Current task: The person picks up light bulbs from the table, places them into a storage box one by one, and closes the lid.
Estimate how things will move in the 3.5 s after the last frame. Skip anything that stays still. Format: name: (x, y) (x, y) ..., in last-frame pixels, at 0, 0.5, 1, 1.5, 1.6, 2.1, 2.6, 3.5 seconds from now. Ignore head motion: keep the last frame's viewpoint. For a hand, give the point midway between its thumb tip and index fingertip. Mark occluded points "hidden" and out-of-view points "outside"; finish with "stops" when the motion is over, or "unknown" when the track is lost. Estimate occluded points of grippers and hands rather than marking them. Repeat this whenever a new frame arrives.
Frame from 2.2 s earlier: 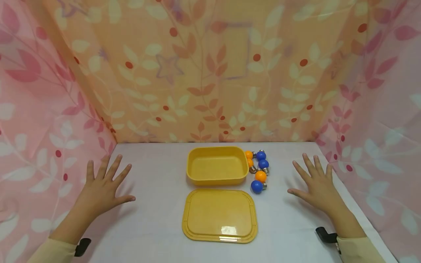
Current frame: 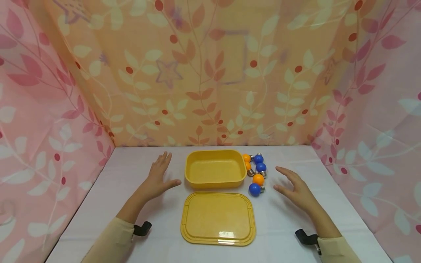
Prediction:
blue light bulb: (255, 189) (255, 189) (255, 189) (255, 189) (255, 189) (253, 188) (253, 188) (227, 159)
left hand: (174, 169) (185, 167) (188, 169) (189, 171) stops
right hand: (275, 178) (272, 179) (269, 182) (265, 186) (264, 187) (260, 190) (260, 191) (232, 157)

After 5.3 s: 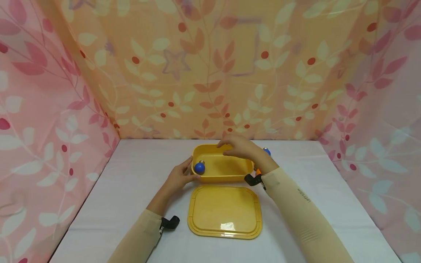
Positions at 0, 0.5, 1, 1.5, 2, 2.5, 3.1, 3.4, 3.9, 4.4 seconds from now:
orange light bulb: (259, 172) (259, 172) (259, 172) (262, 173) (262, 173) (264, 171) (254, 157) (238, 155) (222, 150) (210, 154)
right hand: (220, 151) (242, 157) (257, 166) (261, 172) (261, 175) (264, 172) (254, 158) (238, 156) (221, 151) (209, 154)

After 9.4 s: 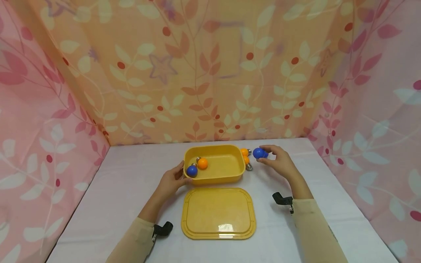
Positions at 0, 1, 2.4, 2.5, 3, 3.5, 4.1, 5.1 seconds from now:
blue light bulb: (262, 153) (211, 157) (201, 175) stops
blue light bulb: (257, 153) (257, 153) (257, 153) (257, 153) (257, 153) (257, 153) (257, 153) (266, 154)
right hand: (258, 154) (210, 159) (198, 175) (199, 172) (211, 170) (223, 164) (250, 149) (264, 153)

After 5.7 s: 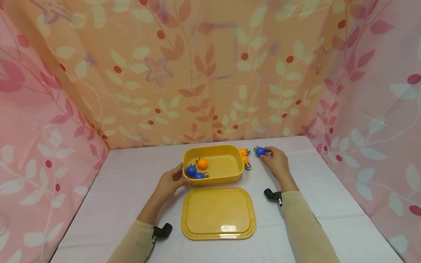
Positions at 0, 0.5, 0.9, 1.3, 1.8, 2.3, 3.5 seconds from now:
blue light bulb: (261, 152) (259, 152) (259, 149) (250, 146) (231, 145) (217, 147) (215, 159)
right hand: (263, 152) (261, 152) (261, 149) (252, 146) (232, 146) (218, 148) (209, 153)

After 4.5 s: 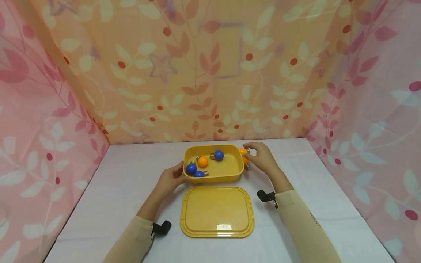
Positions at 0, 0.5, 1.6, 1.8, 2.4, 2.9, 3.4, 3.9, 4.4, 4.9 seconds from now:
orange light bulb: (245, 161) (245, 161) (246, 161) (247, 160) (247, 154) (242, 143) (225, 148) (217, 157) (213, 165) (210, 166)
right hand: (243, 150) (248, 162) (248, 166) (250, 165) (253, 157) (247, 145) (231, 146) (219, 152) (214, 159) (210, 161)

